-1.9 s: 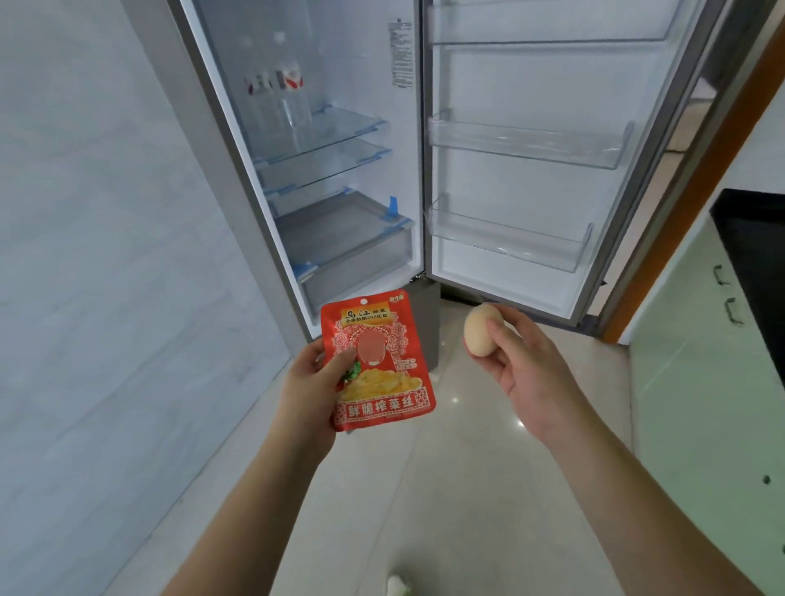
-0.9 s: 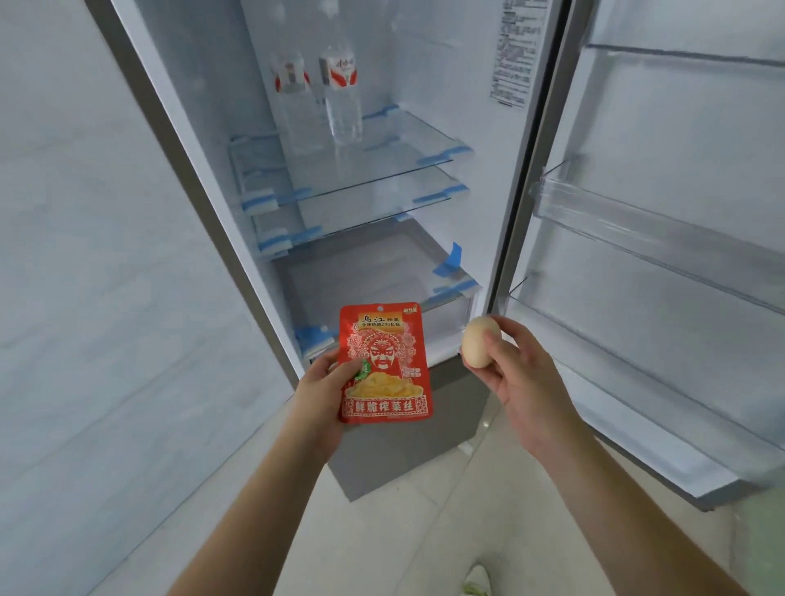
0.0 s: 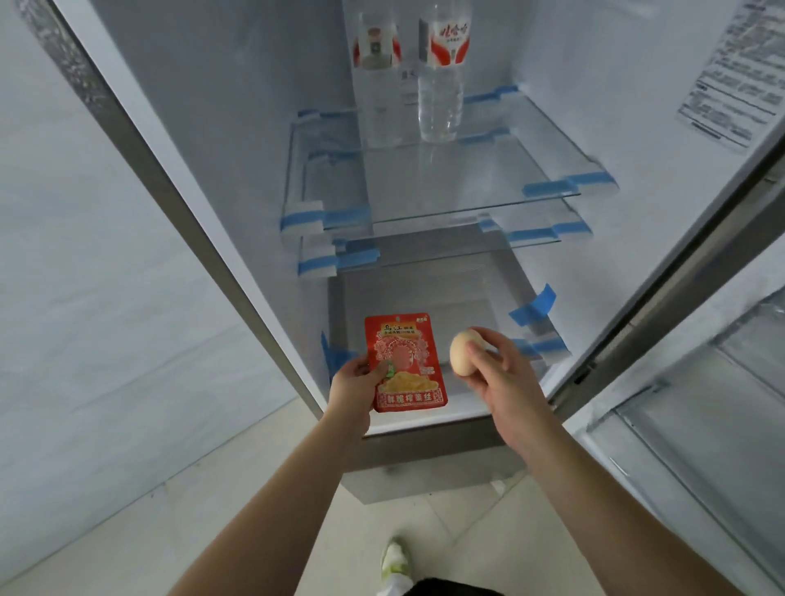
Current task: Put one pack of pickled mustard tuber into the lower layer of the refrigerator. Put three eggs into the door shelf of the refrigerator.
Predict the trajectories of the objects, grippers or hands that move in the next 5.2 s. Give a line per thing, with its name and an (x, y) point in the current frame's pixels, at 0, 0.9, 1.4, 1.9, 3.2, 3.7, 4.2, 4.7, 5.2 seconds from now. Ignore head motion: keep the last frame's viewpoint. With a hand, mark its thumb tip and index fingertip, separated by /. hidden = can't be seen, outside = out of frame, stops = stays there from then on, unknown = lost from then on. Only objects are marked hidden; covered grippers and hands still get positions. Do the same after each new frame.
red pickled mustard tuber packet: (406, 362) (402, 332) (399, 327) stops
light brown egg: (469, 353) (457, 311) (459, 308) (490, 291) outside outside outside outside outside
left hand: (386, 361)/(379, 359) (387, 323)/(382, 326) (380, 313)/(371, 318) (431, 315)/(429, 303) (652, 330)/(654, 294) (662, 339)/(655, 305) (675, 344)/(664, 301) (698, 388)/(686, 309) (694, 483)/(683, 376)
right hand: (468, 343)/(469, 328) (451, 303)/(454, 291) (453, 300)/(457, 286) (484, 283)/(491, 261) outside outside outside outside outside

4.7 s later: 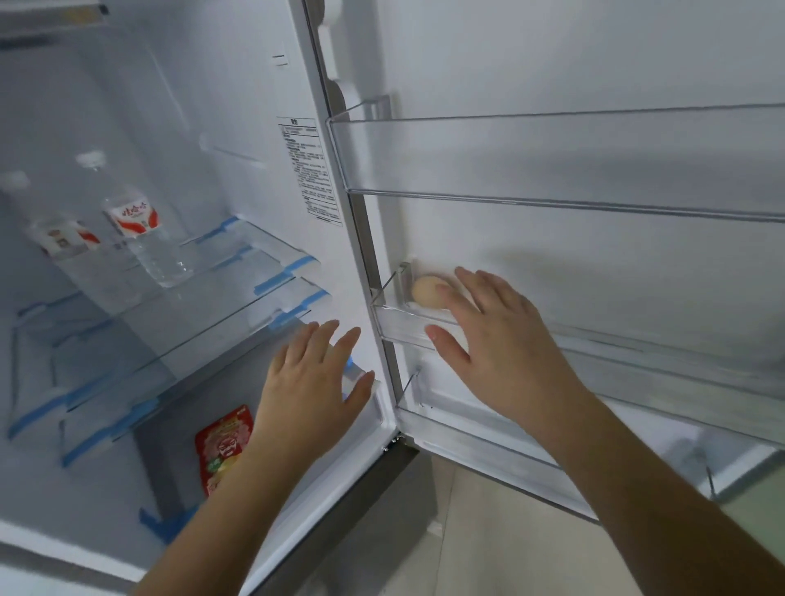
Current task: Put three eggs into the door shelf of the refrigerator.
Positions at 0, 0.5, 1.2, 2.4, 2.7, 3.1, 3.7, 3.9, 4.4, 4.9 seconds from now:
left hand: (372, 370)/(354, 325) (360, 432)/(351, 370) outside unknown
right hand: (437, 324)/(444, 298) (418, 413)/(444, 367) outside unknown

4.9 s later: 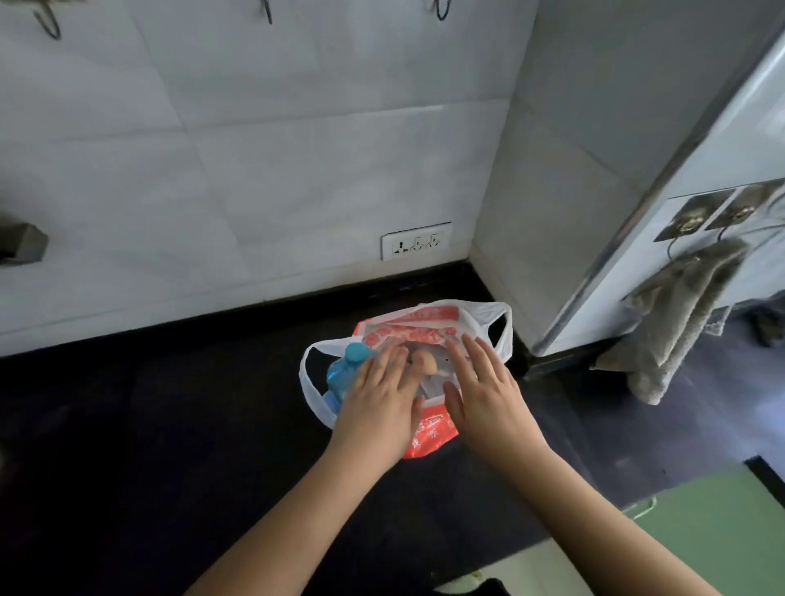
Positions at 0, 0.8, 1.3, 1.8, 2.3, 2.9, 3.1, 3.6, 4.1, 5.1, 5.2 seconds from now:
light brown egg: hidden hidden hidden hidden hidden (425, 350) (409, 374) (301, 537) outside hidden hidden
light brown egg: (423, 362) (423, 362) hidden hidden hidden (465, 336) (463, 344) (394, 435) outside hidden hidden
left hand: (421, 386)/(419, 346) (429, 374)/(419, 329) (412, 372)/(397, 341) (401, 360)/(392, 344) (407, 365)/(398, 343) (431, 356)/(423, 320) (430, 379)/(411, 342) (331, 538)/(287, 503) unknown
right hand: (449, 378)/(454, 341) (450, 348)/(433, 319) (434, 362)/(421, 342) (423, 371)/(412, 341) (437, 360)/(432, 335) (466, 351)/(457, 320) (460, 357)/(457, 327) (400, 451)/(375, 417) outside unknown

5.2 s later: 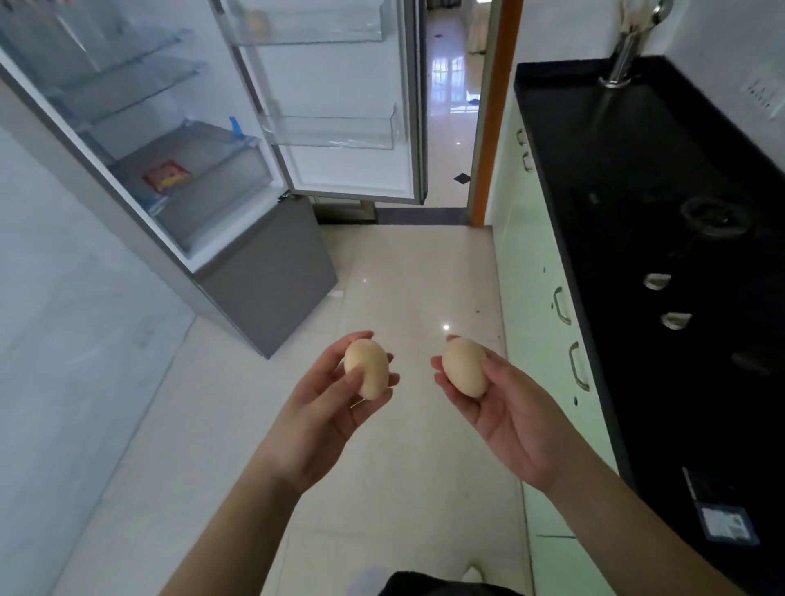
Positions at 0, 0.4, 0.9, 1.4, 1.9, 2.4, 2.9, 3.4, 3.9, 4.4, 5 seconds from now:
light brown egg: (367, 369) (243, 273) (178, 158) (237, 49) (249, 8) outside outside (295, 20) stops
light brown egg: (465, 366) (326, 246) (247, 145) (287, 42) outside outside outside (313, 14) stops
left hand: (368, 368)/(378, 338) (236, 266)/(261, 251) (169, 150)/(195, 145) (231, 38)/(245, 40) (251, 8)/outside outside (290, 10)/outside (295, 24)/(305, 12) (296, 26)/(305, 17) (295, 28)/(303, 14) (284, 6)/(290, 4)
right hand: (480, 357)/(449, 342) (336, 240)/(317, 238) (259, 142)/(249, 143) (296, 41)/(286, 42) outside outside (307, 6)/outside (312, 29)/(312, 12) (316, 32)/(318, 16) (315, 32)/(318, 14) (305, 3)/outside

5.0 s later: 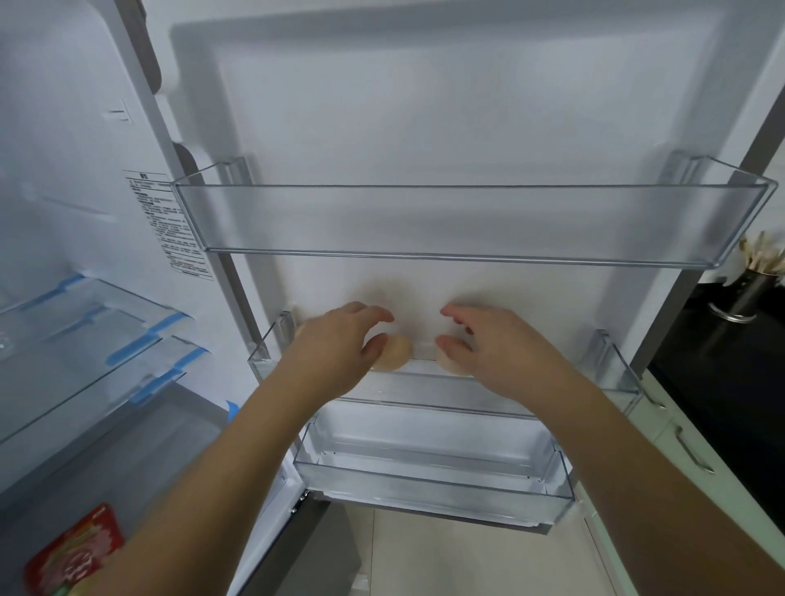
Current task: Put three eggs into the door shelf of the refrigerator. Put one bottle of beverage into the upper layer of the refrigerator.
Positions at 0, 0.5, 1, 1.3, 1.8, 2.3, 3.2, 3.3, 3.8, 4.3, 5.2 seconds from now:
left hand: (385, 333)/(392, 318) (332, 376)/(343, 339) (453, 459)/(465, 405) outside/(721, 576) unknown
right hand: (436, 336)/(441, 308) (395, 385)/(422, 353) (493, 492)/(537, 436) outside unknown

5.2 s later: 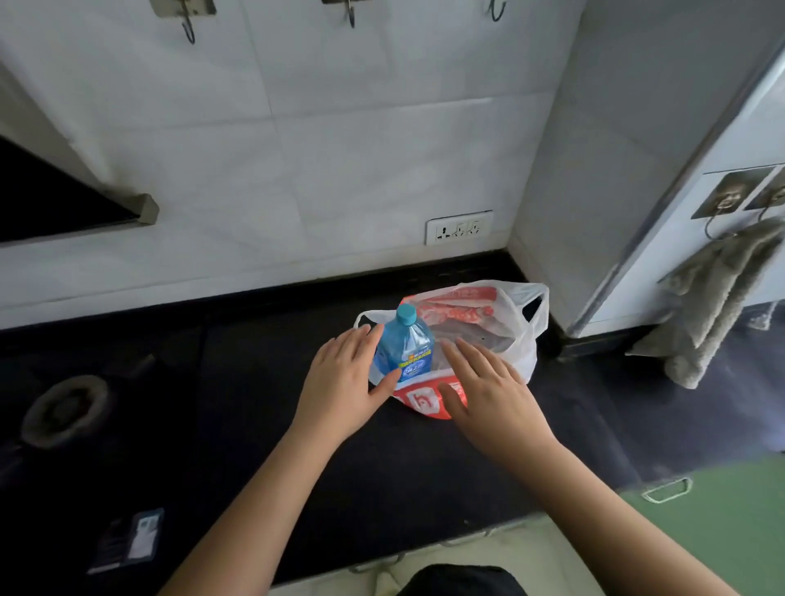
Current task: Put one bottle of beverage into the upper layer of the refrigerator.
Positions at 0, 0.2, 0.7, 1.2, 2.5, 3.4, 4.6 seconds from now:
blue beverage bottle: (406, 345) (407, 344) (405, 346) (401, 342) (380, 347) outside hidden
left hand: (398, 369)/(376, 326) (407, 360)/(387, 311) (421, 364)/(387, 318) (422, 347)/(395, 312) (420, 362)/(368, 305) unknown
right hand: (444, 385)/(447, 346) (444, 372)/(446, 334) (454, 354)/(452, 329) (465, 330)/(462, 322) (421, 351)/(406, 364) outside unknown

